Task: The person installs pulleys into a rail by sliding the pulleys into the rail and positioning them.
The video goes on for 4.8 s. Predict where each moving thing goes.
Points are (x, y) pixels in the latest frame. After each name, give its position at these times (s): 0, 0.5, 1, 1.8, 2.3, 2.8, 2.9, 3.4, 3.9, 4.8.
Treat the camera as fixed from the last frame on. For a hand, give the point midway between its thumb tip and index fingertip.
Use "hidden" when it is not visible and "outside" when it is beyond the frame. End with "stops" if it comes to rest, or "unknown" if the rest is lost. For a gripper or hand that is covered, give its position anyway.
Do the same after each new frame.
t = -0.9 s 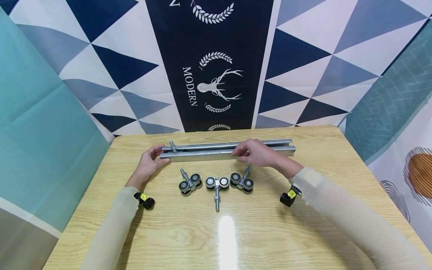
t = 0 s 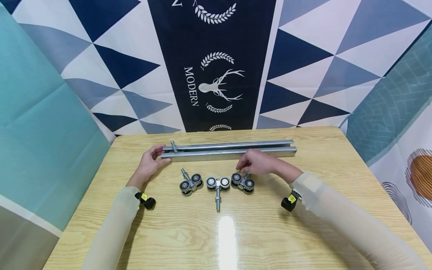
four-wheel metal pulley: (243, 181) (244, 181) (244, 180) (246, 179) (248, 178) (249, 178) (249, 178) (251, 178) stops
right hand: (247, 172) (253, 174) (255, 175) (259, 172) (263, 170) (267, 164) (268, 164) (267, 163) (266, 169) (251, 166)

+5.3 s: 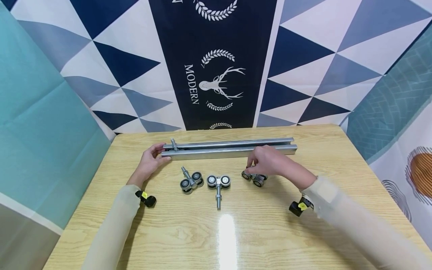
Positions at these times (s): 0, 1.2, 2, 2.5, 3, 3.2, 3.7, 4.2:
four-wheel metal pulley: (254, 175) (255, 175) (260, 171) (272, 165) (288, 156) (294, 153) (301, 148) (307, 146)
right hand: (254, 172) (261, 173) (270, 168) (280, 163) (295, 152) (300, 148) (308, 143) (315, 140)

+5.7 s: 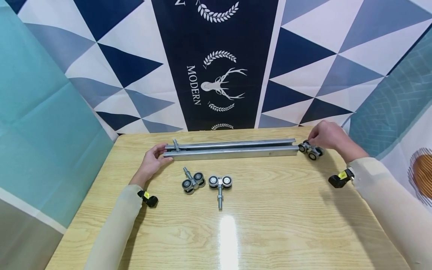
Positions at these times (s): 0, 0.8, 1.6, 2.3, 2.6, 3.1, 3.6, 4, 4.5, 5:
four-wheel metal pulley: (311, 149) (310, 149) (310, 146) (307, 145) (305, 147) (303, 147) (303, 146) (298, 145) (287, 143) (266, 144)
right hand: (319, 142) (320, 141) (321, 139) (317, 139) (313, 140) (308, 139) (312, 132) (306, 134) (295, 134) (273, 136)

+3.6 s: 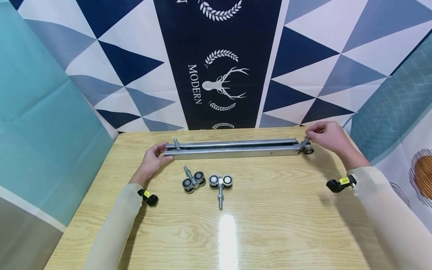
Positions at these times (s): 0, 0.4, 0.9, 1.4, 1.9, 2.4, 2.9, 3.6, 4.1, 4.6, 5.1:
four-wheel metal pulley: (304, 146) (299, 146) (289, 144) (267, 144) (249, 145) (229, 146) (214, 147) (210, 146) stops
right hand: (314, 132) (308, 134) (296, 134) (274, 136) (255, 137) (234, 138) (217, 139) (213, 139) (212, 135) (213, 145) (211, 160)

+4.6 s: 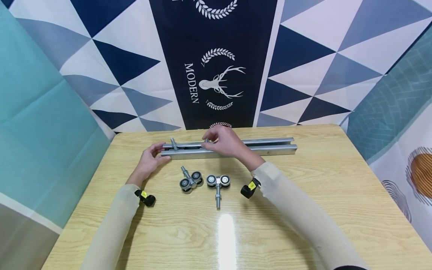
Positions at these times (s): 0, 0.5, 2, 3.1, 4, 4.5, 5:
four-wheel metal pulley: (218, 184) (218, 184) (218, 181) (219, 179) (219, 175) stops
right hand: (210, 144) (208, 159) (223, 203) (226, 201) (225, 176) (225, 165) (220, 164)

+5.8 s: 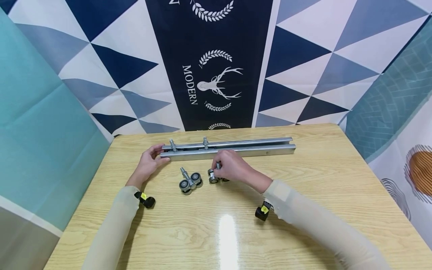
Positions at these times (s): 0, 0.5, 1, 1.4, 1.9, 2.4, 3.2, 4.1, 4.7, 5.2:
four-wheel metal pulley: (219, 173) (219, 172) (228, 163) (241, 155) (257, 148) (273, 144) (299, 141) (306, 142) (303, 145) (303, 146)
right hand: (222, 172) (223, 170) (233, 161) (245, 153) (263, 144) (278, 140) (305, 135) (312, 137) (308, 139) (308, 132)

